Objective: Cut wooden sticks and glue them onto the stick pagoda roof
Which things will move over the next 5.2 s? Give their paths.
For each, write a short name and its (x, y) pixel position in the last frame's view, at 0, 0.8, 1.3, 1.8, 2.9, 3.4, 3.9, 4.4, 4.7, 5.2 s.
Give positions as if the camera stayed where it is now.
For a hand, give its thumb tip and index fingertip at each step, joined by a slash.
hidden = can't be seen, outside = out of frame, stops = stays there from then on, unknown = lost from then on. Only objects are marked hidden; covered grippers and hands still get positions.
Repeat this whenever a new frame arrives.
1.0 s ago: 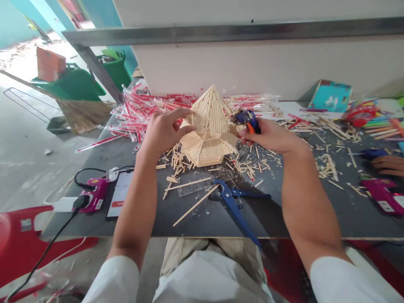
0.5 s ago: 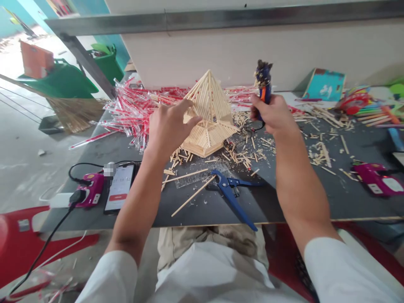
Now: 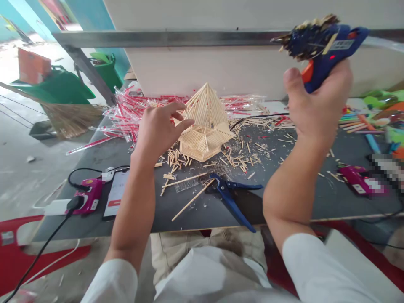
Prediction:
blue hot glue gun: (325, 47) (283, 72) (260, 85) (276, 83) (247, 91) (247, 92) (248, 92) (250, 94) (248, 95) (250, 92)
left hand: (192, 122)/(188, 110) (186, 112)/(182, 102) (192, 113)/(188, 103) (201, 118)/(198, 107) (201, 122)/(199, 108) (200, 121)/(198, 108) (200, 121)/(197, 108) stops
right hand: (281, 75)/(306, 61) (259, 91)/(275, 77) (249, 101)/(257, 91) (258, 100)/(268, 70) (249, 101)/(246, 88) (250, 102)/(245, 88) (249, 102)/(245, 85) (250, 106)/(247, 93) (249, 108)/(244, 93) (250, 103)/(244, 88)

